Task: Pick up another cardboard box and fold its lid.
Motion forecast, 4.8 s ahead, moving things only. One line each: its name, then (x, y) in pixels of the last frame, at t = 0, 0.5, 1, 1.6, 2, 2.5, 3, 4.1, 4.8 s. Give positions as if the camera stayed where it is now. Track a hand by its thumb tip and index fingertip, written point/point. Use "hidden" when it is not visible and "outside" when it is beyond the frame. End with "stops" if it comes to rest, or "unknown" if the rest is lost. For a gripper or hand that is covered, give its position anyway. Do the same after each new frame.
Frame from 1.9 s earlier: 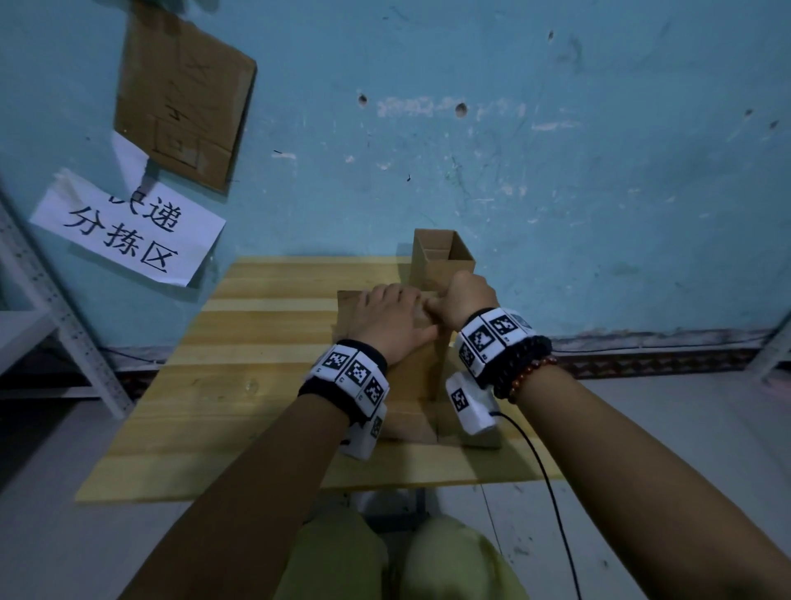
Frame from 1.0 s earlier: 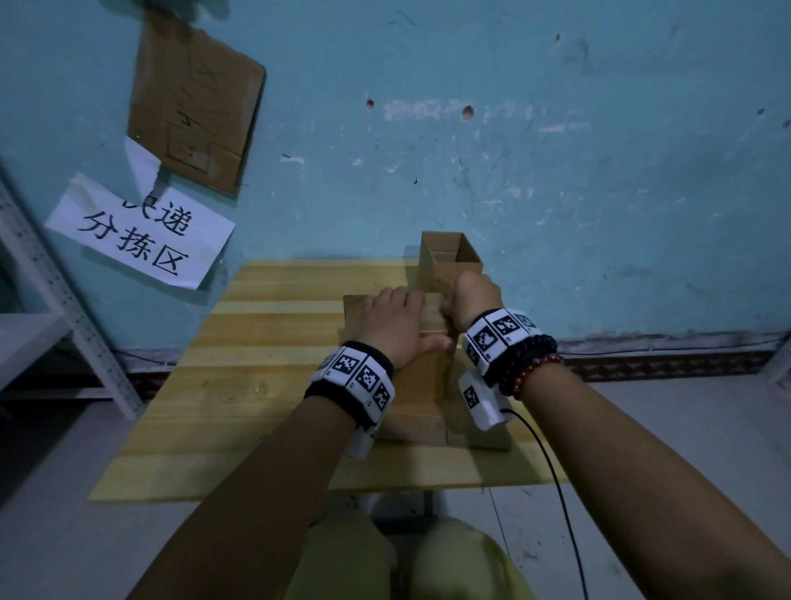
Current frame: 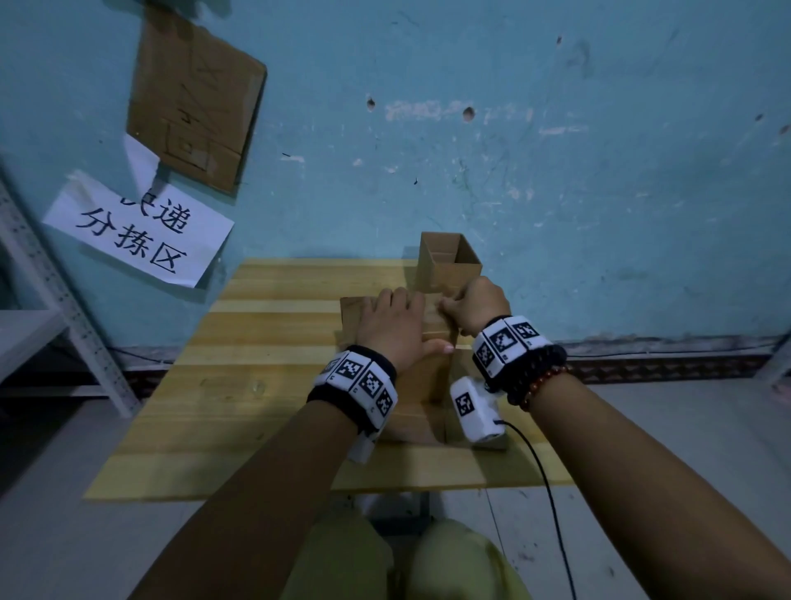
taped brown cardboard box: (405, 362) (405, 362) (423, 328) (446, 359) (444, 360) stops
left hand: (451, 340)/(420, 299) (451, 340)/(419, 298) (449, 311)/(422, 241) (438, 348)/(413, 300) (437, 350)/(415, 304) (436, 350)/(411, 306) (430, 354)/(409, 303) stops
right hand: (437, 299)/(453, 314) (450, 298)/(455, 311) (448, 267)/(438, 279) (430, 297)/(431, 300) (416, 301)/(418, 308) (413, 313)/(408, 300) (411, 313)/(406, 307) (414, 301)/(416, 307) (420, 299)/(420, 295)

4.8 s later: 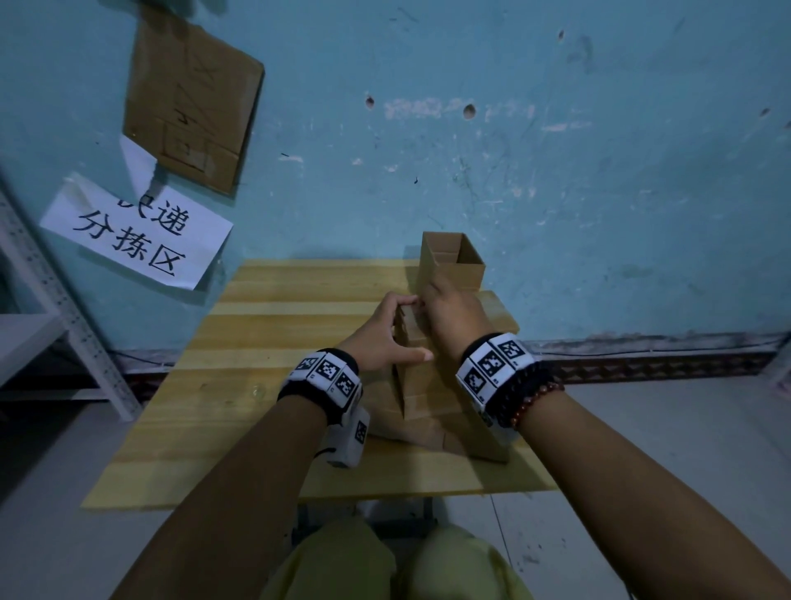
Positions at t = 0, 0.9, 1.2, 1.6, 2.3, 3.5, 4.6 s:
right hand: (422, 301)/(422, 297) (419, 307)/(437, 313) (434, 302)/(431, 300) (432, 295)/(431, 292) (435, 304)/(438, 304) (442, 304)/(445, 307) (439, 315)/(430, 297)

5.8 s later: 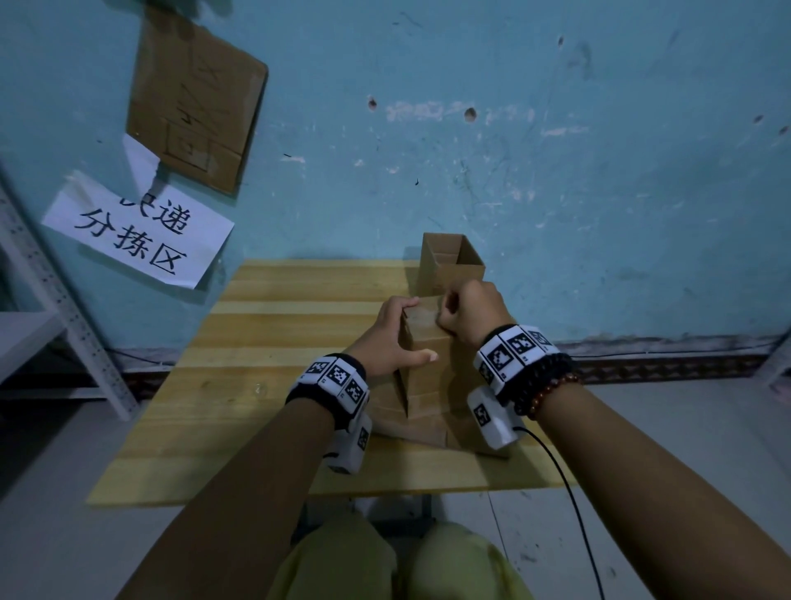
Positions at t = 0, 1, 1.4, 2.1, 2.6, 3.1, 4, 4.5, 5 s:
right hand: (445, 306)/(448, 314) (441, 304)/(448, 307) (443, 305)/(454, 321) (449, 309)/(449, 309) (452, 311)/(448, 305) (449, 308)/(443, 307) (460, 300)/(456, 301) (458, 305)/(454, 303) (460, 303)/(461, 300)

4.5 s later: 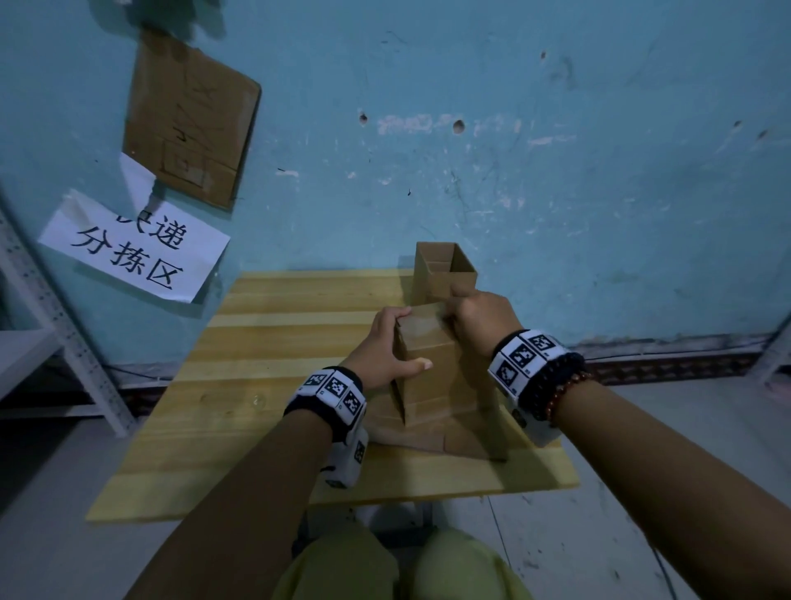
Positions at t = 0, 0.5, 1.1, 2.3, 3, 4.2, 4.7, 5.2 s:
right hand: (451, 312)/(447, 310) (452, 310)/(454, 307) (454, 308)/(463, 313) (454, 317)/(458, 319) (473, 307)/(457, 309) (468, 301)/(465, 301) (468, 303)/(481, 302) (487, 304)/(485, 302)

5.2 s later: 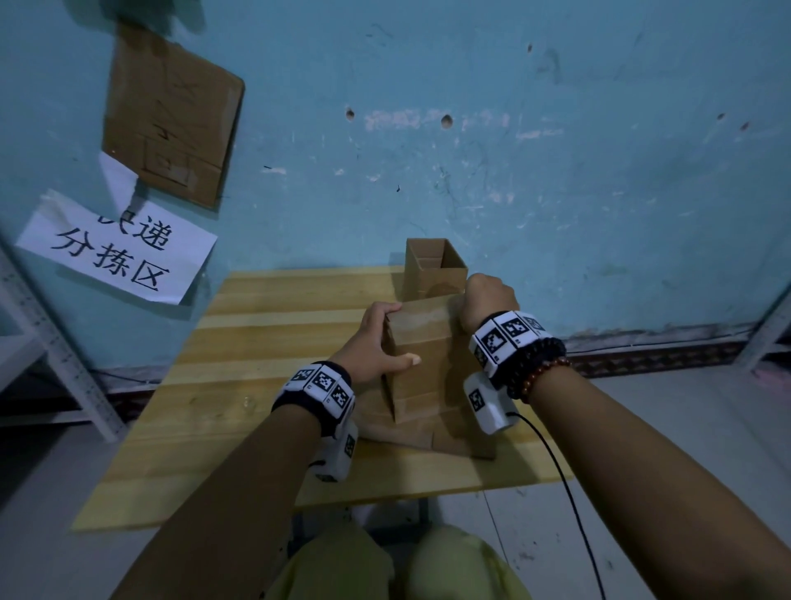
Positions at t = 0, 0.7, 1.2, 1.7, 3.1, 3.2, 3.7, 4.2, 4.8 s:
taped brown cardboard box: (434, 360) (433, 362) (433, 361) (434, 361) (434, 359) (435, 360) (435, 359) (417, 347) (393, 357)
left hand: (417, 361)/(399, 306) (415, 361)/(397, 307) (417, 361)/(399, 307) (417, 362)/(399, 307) (417, 360)/(397, 307) (417, 360)/(397, 307) (418, 361)/(398, 307) (394, 344)/(382, 298) (400, 337)/(392, 297)
right hand: (477, 300)/(475, 297) (468, 295)/(463, 296) (474, 297)/(469, 294) (473, 307)/(474, 309) (471, 303)/(477, 303) (472, 303)/(483, 305) (475, 310)/(484, 306) (449, 299)/(475, 301) (423, 307)/(440, 300)

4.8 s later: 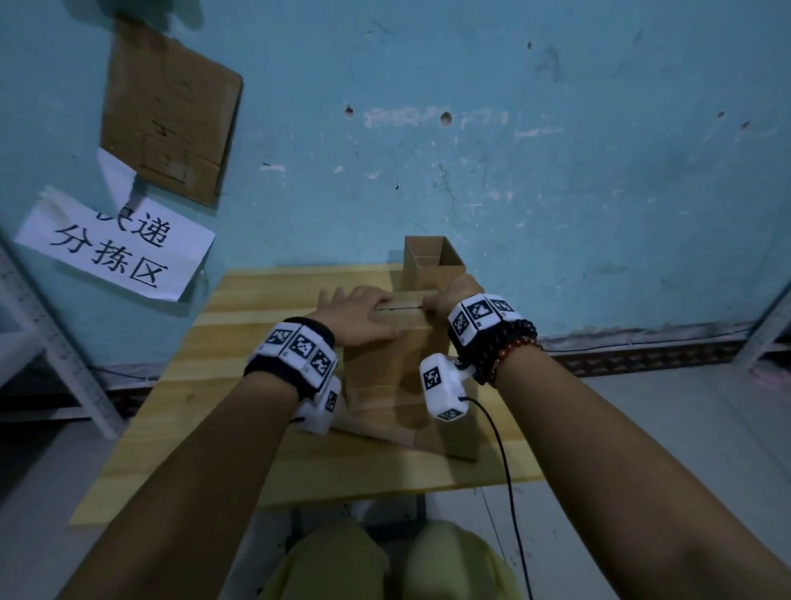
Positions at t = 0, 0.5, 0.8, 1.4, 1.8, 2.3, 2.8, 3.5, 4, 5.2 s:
left hand: (397, 334)/(389, 294) (416, 342)/(396, 289) (415, 342)/(394, 289) (411, 342)/(391, 289) (411, 342)/(391, 289) (412, 341)/(390, 289) (412, 341)/(391, 290) (412, 341)/(389, 290) (412, 341)/(391, 289) (336, 287)/(357, 278)
right hand: (420, 305)/(437, 298) (422, 307)/(439, 310) (428, 310)/(436, 294) (444, 300)/(448, 319) (447, 319)/(448, 318) (446, 322)/(441, 321) (454, 323)/(451, 318) (457, 336)/(451, 334) (432, 275)/(441, 289) (374, 315)/(383, 297)

